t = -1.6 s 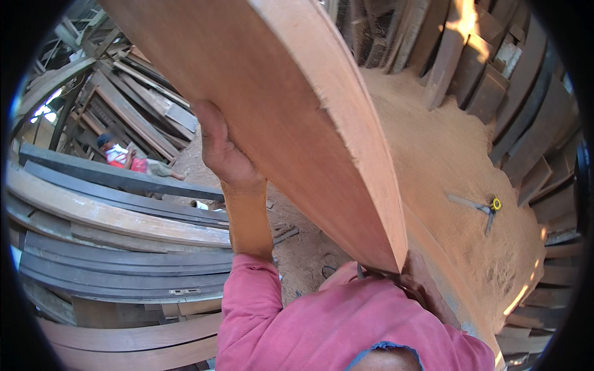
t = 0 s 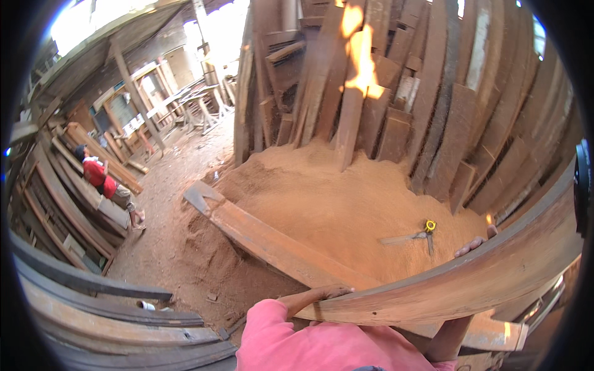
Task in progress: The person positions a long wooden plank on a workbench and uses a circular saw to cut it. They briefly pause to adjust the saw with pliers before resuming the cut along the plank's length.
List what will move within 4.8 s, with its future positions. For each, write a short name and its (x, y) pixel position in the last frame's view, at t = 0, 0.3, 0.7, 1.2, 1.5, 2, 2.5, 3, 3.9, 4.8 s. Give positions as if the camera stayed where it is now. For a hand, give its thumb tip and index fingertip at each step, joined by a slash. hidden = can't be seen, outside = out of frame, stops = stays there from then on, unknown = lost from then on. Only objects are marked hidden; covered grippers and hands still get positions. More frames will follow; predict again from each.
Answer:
long wooden plank: (483, 278) (487, 258) (510, 278) (428, 332) (382, 332) (378, 324) (382, 307) (333, 289) (344, 289) (364, 295)
right hand: (502, 252)/(492, 221) (495, 285)/(495, 256) (502, 313)/(495, 285) (449, 341)/(448, 330) (417, 344)/(416, 332) (428, 339)/(427, 331) (420, 306)/(434, 298) (403, 321)/(405, 301) (418, 328)/(427, 309) (392, 300)/(400, 296)

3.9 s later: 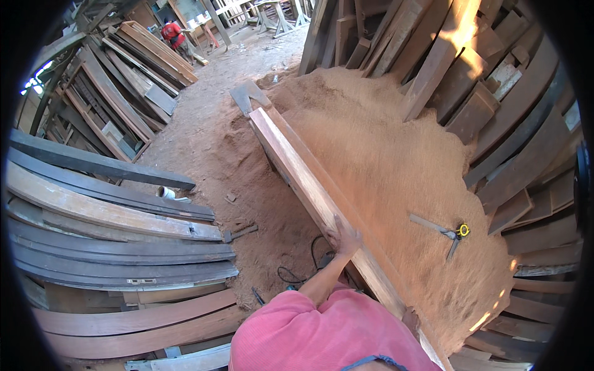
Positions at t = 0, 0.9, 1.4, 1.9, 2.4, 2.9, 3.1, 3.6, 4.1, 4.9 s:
long wooden plank: (351, 243) (364, 262) (381, 297) (381, 297) (398, 324) (406, 333) (407, 341) (390, 315) (392, 299) (329, 225)
left hand: (357, 232)/(333, 216) (339, 220)/(333, 197) (395, 306)/(441, 352) unknown
right hand: (392, 322)/(411, 310) (386, 283)/(396, 282) (345, 326)/(346, 329) (340, 342)/(334, 342) (338, 369)/(333, 368) (337, 367)/(332, 368) outside (429, 358)/(436, 350) (433, 351)/(435, 348) (377, 356)/(380, 350)

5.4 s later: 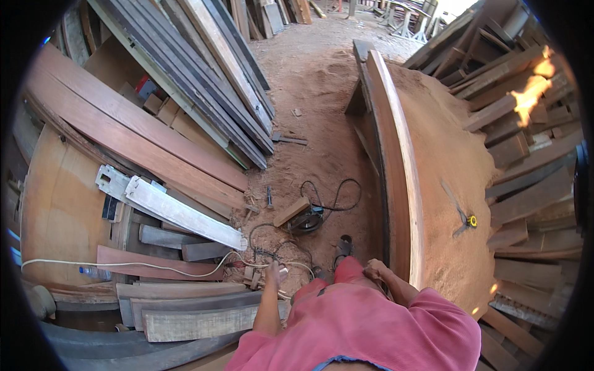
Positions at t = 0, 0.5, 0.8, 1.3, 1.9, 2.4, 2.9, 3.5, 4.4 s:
teal circular saw: (302, 219) (302, 219) (302, 219) (302, 219) (295, 228) (307, 241) (330, 252) (335, 303) (340, 342)
left hand: (276, 260)/(279, 262) (302, 294)/(298, 296) (320, 284)/(307, 286) (314, 283)/(300, 282) (312, 283)/(298, 281) (309, 270)/(315, 272) (311, 254)/(314, 254) (323, 290)/(330, 292) (381, 332)/(396, 318)
right hand: (364, 273)/(367, 270) (335, 229)/(340, 229) (338, 217)/(339, 218) (317, 208)/(315, 206) (310, 232)/(311, 228) (315, 247)/(318, 251) (332, 259)/(329, 262) (331, 319)/(338, 307) (329, 346)/(335, 342)

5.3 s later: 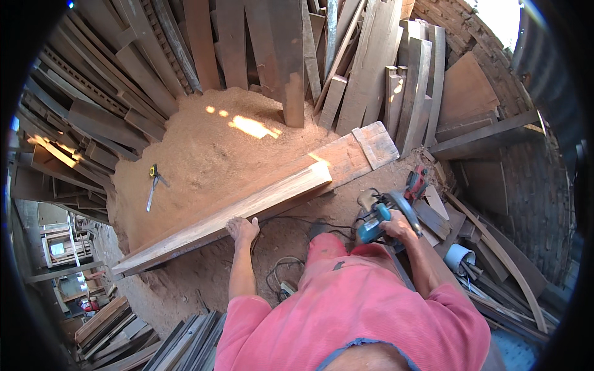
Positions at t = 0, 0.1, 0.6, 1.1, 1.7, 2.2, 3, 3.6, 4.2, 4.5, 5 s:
teal circular saw: (385, 218) (399, 214) (419, 170) (328, 153) (353, 174) (357, 173) (356, 173) (352, 173) (344, 177) (339, 177) (334, 179)
left hand: (255, 220)/(232, 217) (258, 222)/(232, 218) (264, 222)/(238, 215) (343, 204)/(330, 194) (337, 195)/(333, 192) (342, 191)/(341, 193) (340, 195)/(347, 201) (338, 193)/(345, 199) (330, 195)/(335, 197) (326, 194)/(331, 191) (321, 196)/(325, 193)
right hand: (383, 225)/(384, 221) (398, 219)/(401, 217) (423, 179)/(422, 174) (344, 159)/(337, 153) (377, 178)/(366, 173) (381, 175)/(370, 170) (376, 177)/(367, 171) (372, 175)/(364, 172) (364, 178)/(356, 176) (359, 179)/(352, 176) (352, 181)/(346, 179)

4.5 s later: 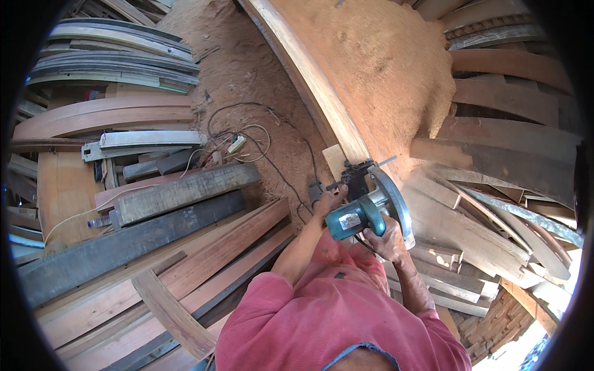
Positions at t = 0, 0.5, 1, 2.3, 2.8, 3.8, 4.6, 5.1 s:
teal circular saw: (364, 201) (361, 197) (360, 190) (351, 171) (349, 166) (340, 147) (332, 132) (327, 122)
left hand: (345, 186)/(347, 189) (343, 181)/(344, 183) (342, 175)/(344, 178) (334, 158)/(336, 161) (330, 154)/(334, 155) (324, 138)/(328, 139) (316, 125)/(322, 130) (313, 115)/(317, 118)
right hand: (367, 232)/(369, 223) (365, 225)/(367, 217) (363, 218)/(366, 210) (353, 196)/(354, 187) (349, 189)/(351, 180) (341, 167)/(344, 162) (331, 147)/(331, 139) (326, 136)/(327, 129)

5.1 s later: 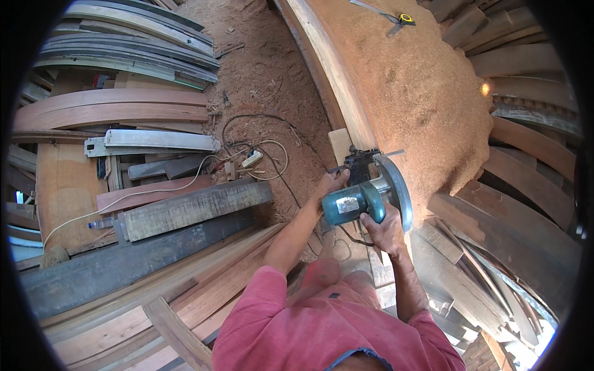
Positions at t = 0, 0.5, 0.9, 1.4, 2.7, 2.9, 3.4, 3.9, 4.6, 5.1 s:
teal circular saw: (365, 188) (362, 176) (360, 168) (358, 166) (350, 136) (350, 132) (345, 123) (340, 113) (337, 96) (331, 87)
left hand: (349, 171)/(351, 170) (346, 161)/(349, 163) (344, 151)/(349, 154) (352, 187)/(346, 177) (349, 167)/(340, 158) (350, 163)/(341, 156) (345, 152)/(338, 145) (343, 146)/(334, 139) (340, 134)/(330, 126) (337, 118)/(327, 113)
right hand: (364, 216)/(366, 206) (361, 202)/(363, 192) (361, 194)/(361, 182) (355, 181)/(357, 171) (349, 153)/(350, 143) (348, 151)/(349, 140) (342, 140)/(346, 133) (339, 129)/(341, 120) (333, 107)/(338, 104) (328, 95)/(332, 92)

